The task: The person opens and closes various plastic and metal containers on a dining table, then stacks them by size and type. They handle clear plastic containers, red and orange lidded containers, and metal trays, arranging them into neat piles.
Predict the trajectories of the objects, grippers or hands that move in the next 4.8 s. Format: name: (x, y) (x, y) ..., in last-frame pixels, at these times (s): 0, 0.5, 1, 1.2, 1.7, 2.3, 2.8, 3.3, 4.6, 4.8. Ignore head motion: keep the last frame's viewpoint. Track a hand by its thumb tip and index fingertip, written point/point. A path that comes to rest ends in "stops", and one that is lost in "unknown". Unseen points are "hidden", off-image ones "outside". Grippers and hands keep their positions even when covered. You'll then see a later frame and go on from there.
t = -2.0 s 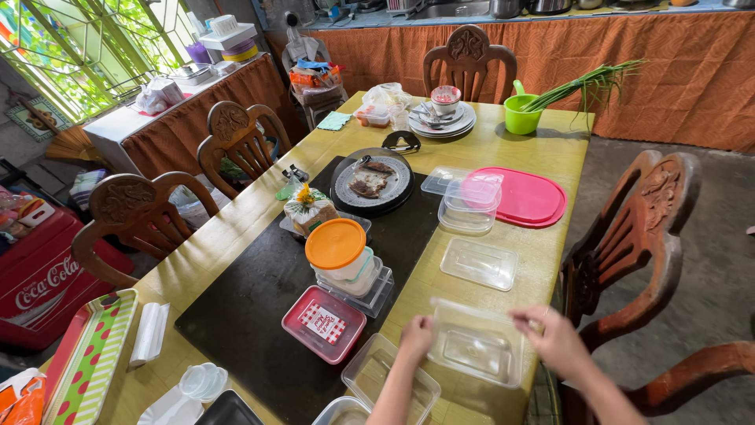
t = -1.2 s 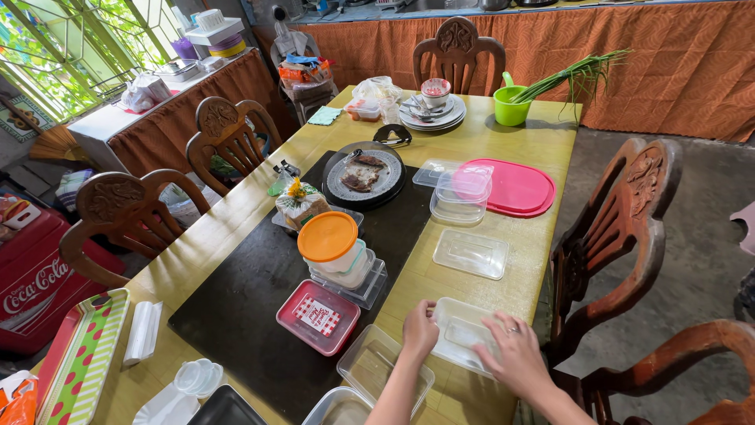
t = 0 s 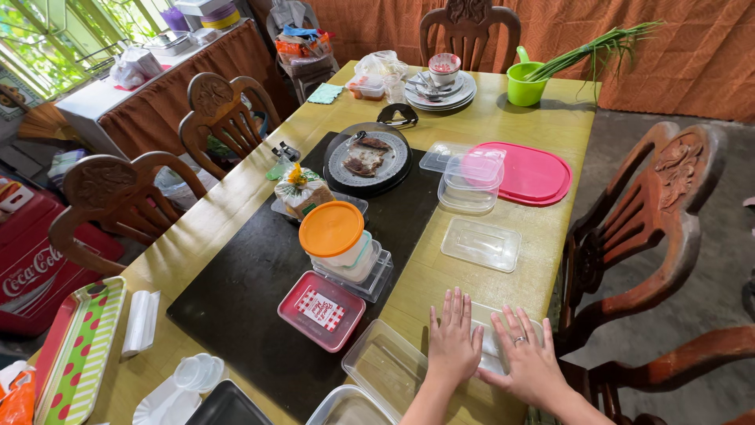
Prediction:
clear rectangular plastic container: (493, 342) (486, 338) (482, 339) (480, 327) (480, 335) (471, 340) (469, 337) (467, 320) stops
clear rectangular plastic lid: (493, 336) (486, 333) (482, 334) (480, 322) (479, 330) (471, 335) (469, 333) (466, 315) stops
left hand: (480, 327)/(464, 295) (491, 329)/(478, 295) (486, 315)/(481, 289) (471, 300)/(458, 277) (437, 296)/(431, 299) (433, 293)/(435, 298) (476, 333)/(435, 309) (483, 322)/(439, 299) (477, 357)/(469, 318) (478, 356)/(468, 322)
right hand: (475, 368)/(491, 310) (480, 371)/(491, 312) (471, 363)/(492, 302) (460, 347)/(492, 290) (465, 296)/(472, 277) (454, 288)/(466, 292) (452, 288)/(467, 291) (489, 316)/(504, 322) (467, 308)/(472, 278) (454, 296)/(456, 267)

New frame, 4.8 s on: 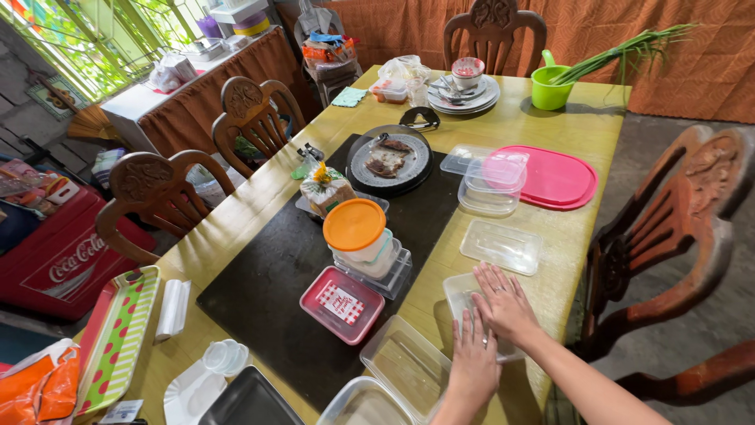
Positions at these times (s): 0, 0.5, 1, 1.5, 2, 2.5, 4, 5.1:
clear rectangular plastic container: (484, 319) (486, 320) (488, 323) (499, 322) (368, 308) (335, 300) (342, 299) (342, 299)
clear rectangular plastic lid: (484, 314) (486, 315) (488, 318) (499, 319) (368, 303) (334, 295) (342, 294) (342, 294)
clear rectangular plastic container: (407, 366) (407, 366) (407, 366) (407, 366) (407, 366) (407, 366) (460, 335) (474, 338)
clear rectangular plastic lid: (501, 247) (501, 247) (501, 247) (501, 247) (501, 247) (501, 247) (507, 277) (475, 330)
left hand: (498, 359)/(488, 324) (506, 348)/(489, 320) (480, 314)/(460, 286) (471, 307)/(463, 306) (339, 324)/(344, 321) (311, 307)/(314, 316) (469, 361)/(454, 346) (428, 333)/(428, 329)
right hand: (475, 298)/(478, 269) (474, 296)/(479, 269) (479, 297)/(481, 271) (514, 287)/(518, 278) (505, 310)/(489, 312) (456, 364)/(456, 351) (535, 300)/(537, 302) (504, 307)/(504, 306)

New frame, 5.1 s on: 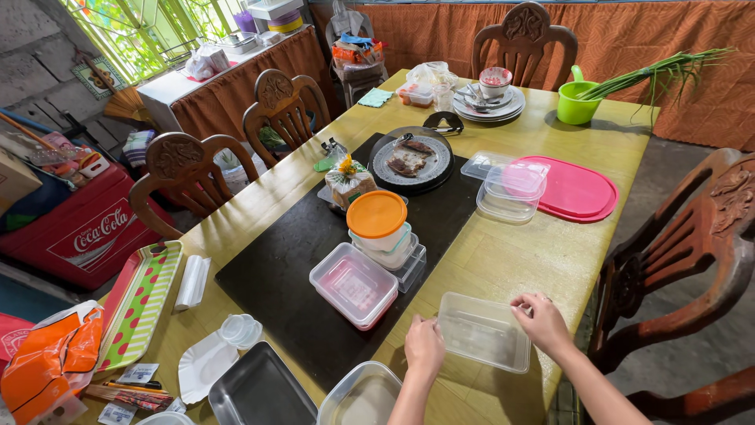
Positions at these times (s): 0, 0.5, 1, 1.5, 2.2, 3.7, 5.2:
left hand: (438, 326)/(438, 323) (456, 326)/(443, 303) (471, 320)/(459, 293) (475, 319)/(462, 291) (492, 321)/(480, 292) (439, 339)/(441, 338) (476, 344)/(429, 332)
right hand: (514, 309)/(514, 308) (506, 309)/(507, 304) (478, 328)/(485, 302) (480, 328)/(489, 290) (497, 322)/(500, 291) (446, 328)/(448, 301) (512, 338)/(527, 307)

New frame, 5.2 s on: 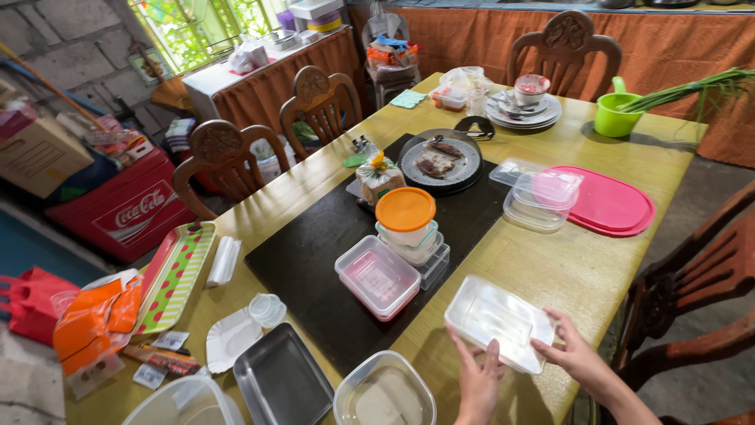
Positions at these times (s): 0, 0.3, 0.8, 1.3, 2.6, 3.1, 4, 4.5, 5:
clear rectangular plastic container: (499, 327) (450, 297) (368, 264) (370, 265) (377, 262) stops
clear rectangular plastic lid: (499, 321) (449, 292) (368, 259) (370, 260) (376, 257) stops
clear rounded square lid: (538, 207) (538, 207) (538, 207) (538, 207) (538, 207) (510, 260) (490, 336) (477, 353) (477, 353)
clear rounded square lid: (534, 214) (534, 214) (534, 214) (534, 214) (534, 214) (499, 273) (484, 344) (468, 346) (468, 346)
large pink oval lid: (596, 201) (596, 201) (596, 201) (596, 201) (596, 201) (575, 265) (573, 348) (563, 358) (563, 358)
large clear rectangular lid: (549, 189) (549, 189) (549, 189) (549, 189) (549, 189) (522, 241) (510, 317) (497, 324) (504, 324)
small clear rectangular lid: (517, 174) (517, 174) (517, 174) (517, 174) (517, 174) (494, 225) (477, 286) (468, 294) (468, 294)
left hand: (492, 341)/(446, 326) (419, 313)/(404, 296) (349, 270)/(345, 274) (390, 271)/(367, 260) (474, 298)/(464, 286) (487, 325)/(478, 310) outside/(395, 421) outside outside
right hand: (530, 339)/(547, 311) (544, 332)/(533, 314) (520, 346)/(511, 350) (534, 319)/(523, 325) (534, 214)/(550, 194) (509, 285)/(530, 260) (509, 389)/(499, 359) (479, 396)/(481, 373) (513, 382)/(503, 349)

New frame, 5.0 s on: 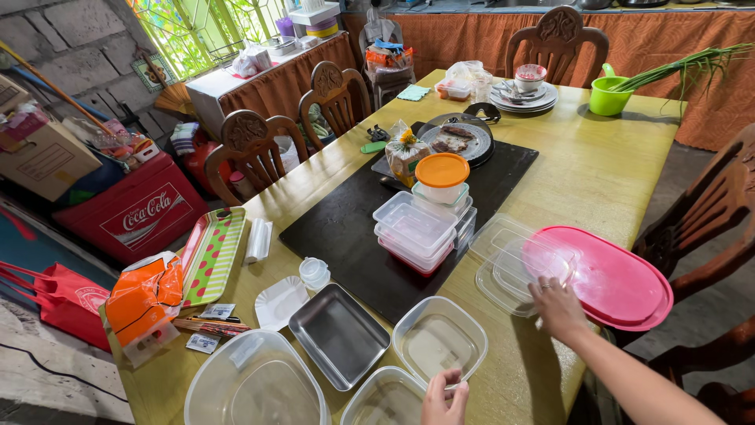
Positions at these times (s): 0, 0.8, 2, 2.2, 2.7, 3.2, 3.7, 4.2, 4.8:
clear rounded square container: (440, 341) (440, 341) (450, 341) (463, 341) (468, 348) (469, 355) stops
clear rounded square lid: (523, 273) (523, 273) (471, 328) (463, 337) (466, 343) (467, 349) (466, 349) (474, 347) (468, 344)
large clear rectangular lid: (534, 263) (552, 272) (548, 268) stops
small clear rectangular lid: (504, 241) (554, 237) (523, 254) stops
left hand: (464, 384)/(457, 372) (436, 374)/(426, 356) (413, 352)/(400, 341) (414, 340)/(405, 335) (424, 335)/(418, 331) (422, 341)/(418, 334) (423, 340)/(420, 332) (437, 328)/(430, 318) (480, 328)/(454, 297)
right hand: (546, 313)/(534, 287) (581, 285)/(585, 286) (516, 326)/(513, 310) (507, 334)/(508, 319) (505, 338)/(509, 322) (500, 339)/(504, 326) (441, 300)/(451, 301) (449, 293)/(454, 295) (484, 295)/(489, 311)

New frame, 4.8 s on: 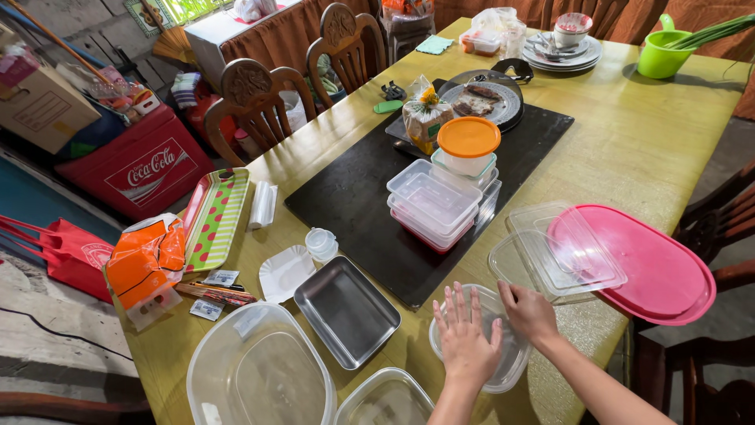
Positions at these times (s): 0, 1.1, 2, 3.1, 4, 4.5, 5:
clear rounded square container: (481, 341) (478, 339) (502, 376) (488, 365) (505, 359) stops
clear rounded square lid: (481, 336) (478, 333) (501, 361) (485, 349) (504, 345) stops
left hand: (496, 321)/(469, 286) (435, 327)/(424, 320) (493, 344)/(485, 334) (456, 337)/(458, 328) (477, 334)/(473, 330) (484, 337)/(478, 327) (490, 338)/(485, 331)
right hand: (502, 283)/(505, 299) (476, 329)/(495, 294) (508, 344)/(497, 334) (472, 331)/(471, 321) (508, 319)/(505, 315) (496, 332)/(491, 324) (513, 329)/(512, 324)

